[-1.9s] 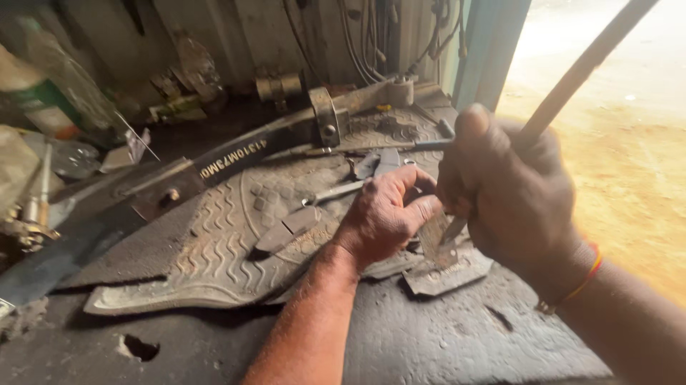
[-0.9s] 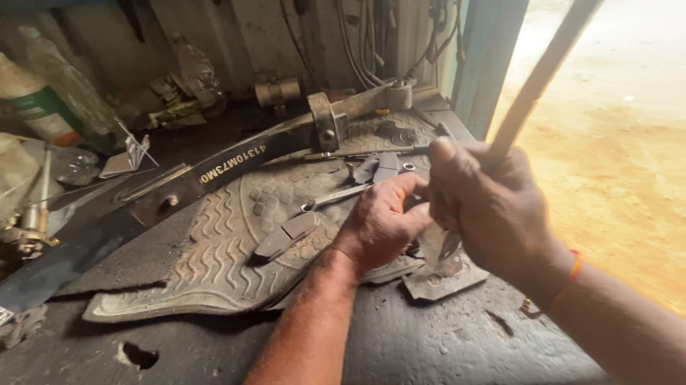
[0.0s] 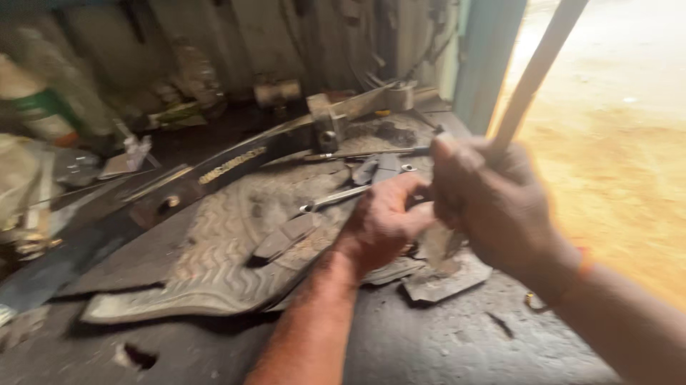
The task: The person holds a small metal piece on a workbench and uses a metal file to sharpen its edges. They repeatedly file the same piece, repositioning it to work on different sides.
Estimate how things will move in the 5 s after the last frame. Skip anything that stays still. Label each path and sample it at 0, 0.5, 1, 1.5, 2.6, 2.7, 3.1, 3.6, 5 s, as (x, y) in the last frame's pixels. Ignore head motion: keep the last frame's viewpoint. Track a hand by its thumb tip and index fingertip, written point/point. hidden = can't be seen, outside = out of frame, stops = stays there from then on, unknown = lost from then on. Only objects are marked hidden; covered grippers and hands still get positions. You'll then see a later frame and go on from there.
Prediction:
long flat hacksaw blade: (514, 113) (481, 117) (524, 108) (491, 112) (576, 239) (579, 241) (606, 257) (610, 258) (637, 309)
thin rusty metal shim plate: (435, 244) (432, 244) (432, 236) (427, 238) (412, 183) (413, 185) (433, 195) (443, 247) (518, 250)
left hand: (435, 206)/(436, 201) (437, 201)/(440, 194) (432, 202)/(435, 198) (427, 202)/(433, 196) (403, 174)/(396, 165) (407, 173)/(398, 163) (424, 190)/(421, 177) (430, 237)/(441, 226) (516, 226)/(514, 221)
right hand: (450, 137)/(455, 186) (435, 122)/(447, 175) (457, 129)/(458, 180) (431, 157)/(438, 201) (583, 275)/(570, 271) (587, 281)/(575, 276) (598, 276)/(586, 265) (583, 258)/(573, 242) (624, 336)/(614, 283)

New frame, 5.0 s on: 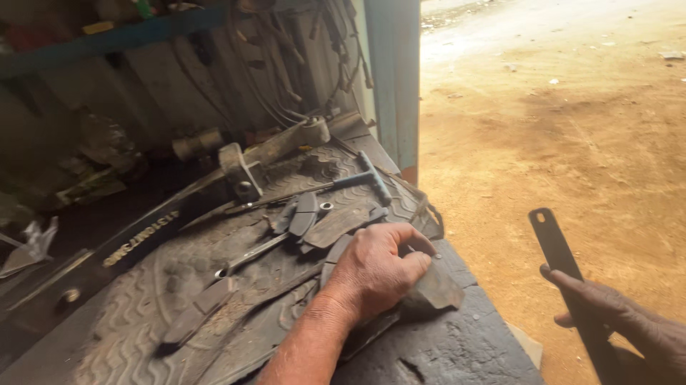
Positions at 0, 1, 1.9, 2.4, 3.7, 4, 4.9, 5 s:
long flat hacksaw blade: (579, 305) (579, 300) (609, 275) (623, 272) (614, 291) (628, 302) (640, 316) (630, 311)
thin rusty metal shim plate: (434, 283) (457, 281) (451, 282) (450, 283) (452, 289) (453, 291) (460, 291) (455, 280)
left hand: (425, 261)/(429, 252) (456, 248)/(447, 236) (434, 275)/(437, 261) (434, 286)/(438, 261) (437, 295)/(445, 262) (440, 290)/(446, 260) (451, 286)/(452, 261) (455, 283)/(443, 265)
right hand: (575, 335)/(553, 282) (560, 289)/(553, 289) (479, 272)/(480, 265) (486, 279)/(498, 278) (478, 283)/(486, 281) (490, 295)/(501, 296) (484, 309)/(487, 306) (490, 307)/(489, 304)

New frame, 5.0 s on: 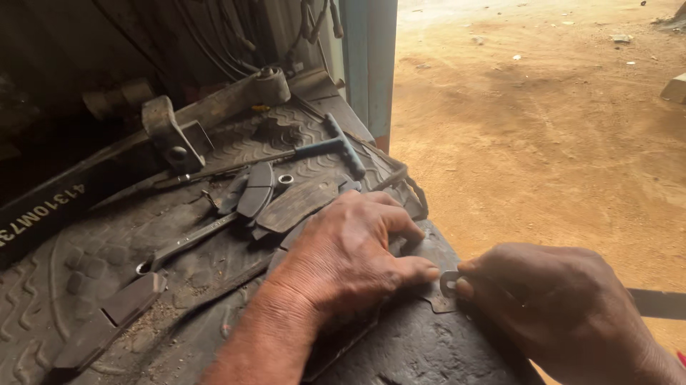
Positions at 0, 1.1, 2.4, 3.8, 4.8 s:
long flat hacksaw blade: (638, 303) (664, 317) (654, 315) (654, 306) (639, 304)
left hand: (437, 272)/(421, 248) (450, 265)/(421, 236) (443, 264)/(413, 236) (446, 261)/(420, 235) (451, 267)/(408, 234)
right hand: (473, 296)/(471, 291) (479, 314)/(478, 309) (471, 308)/(471, 294) (473, 308)/(470, 298) (467, 295)/(473, 291)

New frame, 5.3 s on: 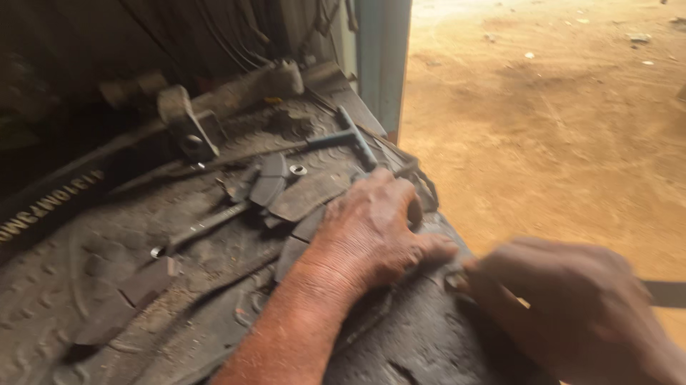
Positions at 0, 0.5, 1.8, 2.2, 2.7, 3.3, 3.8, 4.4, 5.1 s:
long flat hacksaw blade: (652, 292) (561, 288) hidden hidden hidden hidden hidden hidden hidden
thin rusty metal shim plate: (445, 262) (453, 268) (457, 268) (453, 270) (457, 272) (450, 265) (445, 267) stops
small grey sandpaper scrap: hidden hidden (488, 303) (485, 297) (487, 301) (471, 289) (458, 290) (475, 294) (466, 295)
left hand: (462, 255)/(417, 228) (461, 260)/(416, 238) (462, 259)/(421, 234) (464, 259)/(422, 234) (461, 260)/(432, 228) (462, 254)/(425, 223) (457, 256)/(418, 223) (467, 262)/(419, 227) (459, 255)/(416, 217)
right hand: (479, 295)/(488, 297) (518, 287)/(504, 268) (551, 345)/(498, 311) (542, 325)/(512, 316) (543, 335)/(502, 314) (526, 325)/(493, 306) (516, 329)/(483, 307) (523, 327)/(494, 311) (526, 343)/(487, 314)

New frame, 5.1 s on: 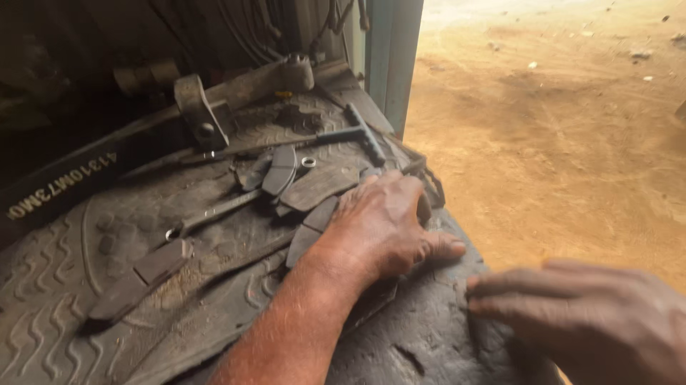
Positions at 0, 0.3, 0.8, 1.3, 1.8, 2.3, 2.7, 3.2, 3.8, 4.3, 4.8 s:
thin rusty metal shim plate: (452, 267) (451, 271) (453, 265) (454, 260) (446, 264) (448, 255) (456, 266) (460, 262) (464, 265) (459, 262) (455, 253)
small grey sandpaper scrap: (469, 294) (465, 299) (468, 290) (470, 288) (449, 287) (447, 279) (457, 291) (491, 295) (484, 294) (465, 280) (456, 266)
left hand: (467, 253)/(424, 216) (471, 256)/(427, 217) (469, 260)/(423, 227) (460, 246)/(423, 229) (461, 243)/(422, 218) (459, 246)/(422, 226) (466, 247)/(424, 220) (463, 251)/(422, 240) (467, 248)/(425, 237) (472, 246)/(425, 232) (471, 244)/(426, 225)
right hand: (527, 343)/(490, 312) (534, 348)/(483, 314) (522, 329)/(490, 308) (514, 313)/(476, 295) (525, 336)/(475, 302) (506, 315)/(467, 293) (503, 322)/(462, 296) (546, 332)/(517, 310) (534, 327)/(493, 301) (525, 332)/(484, 290) (513, 302)/(472, 281)

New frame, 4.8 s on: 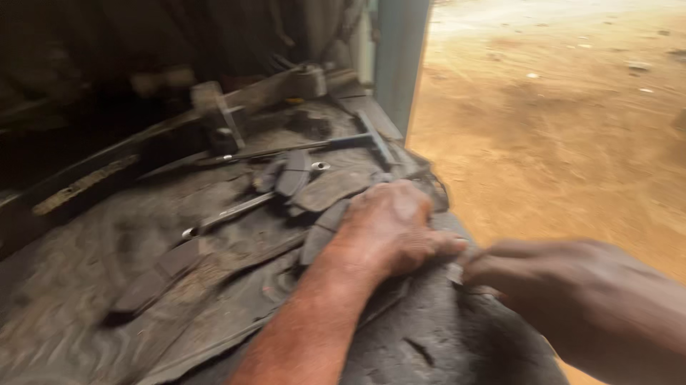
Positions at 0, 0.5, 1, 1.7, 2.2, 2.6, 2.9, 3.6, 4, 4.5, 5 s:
small grey sandpaper scrap: (456, 275) (485, 293) (442, 276) (475, 283) (450, 271) (454, 274) (486, 295) (450, 263) (440, 254) (447, 259) (459, 268)
left hand: (469, 254)/(426, 236) (441, 245)/(438, 231) (445, 247)/(439, 232) (436, 250)/(439, 240) (444, 249)/(442, 242) (444, 248)/(443, 240) (442, 250)/(441, 242) stops
right hand: (510, 310)/(471, 289) (534, 325)/(496, 303) (503, 304)/(468, 290) (503, 309)/(474, 293) (497, 295)/(474, 287) (505, 300)/(476, 287) (516, 319)/(479, 299) (490, 278)/(466, 276) (479, 275)/(455, 266) (487, 273)/(465, 267) (485, 278)/(459, 274)

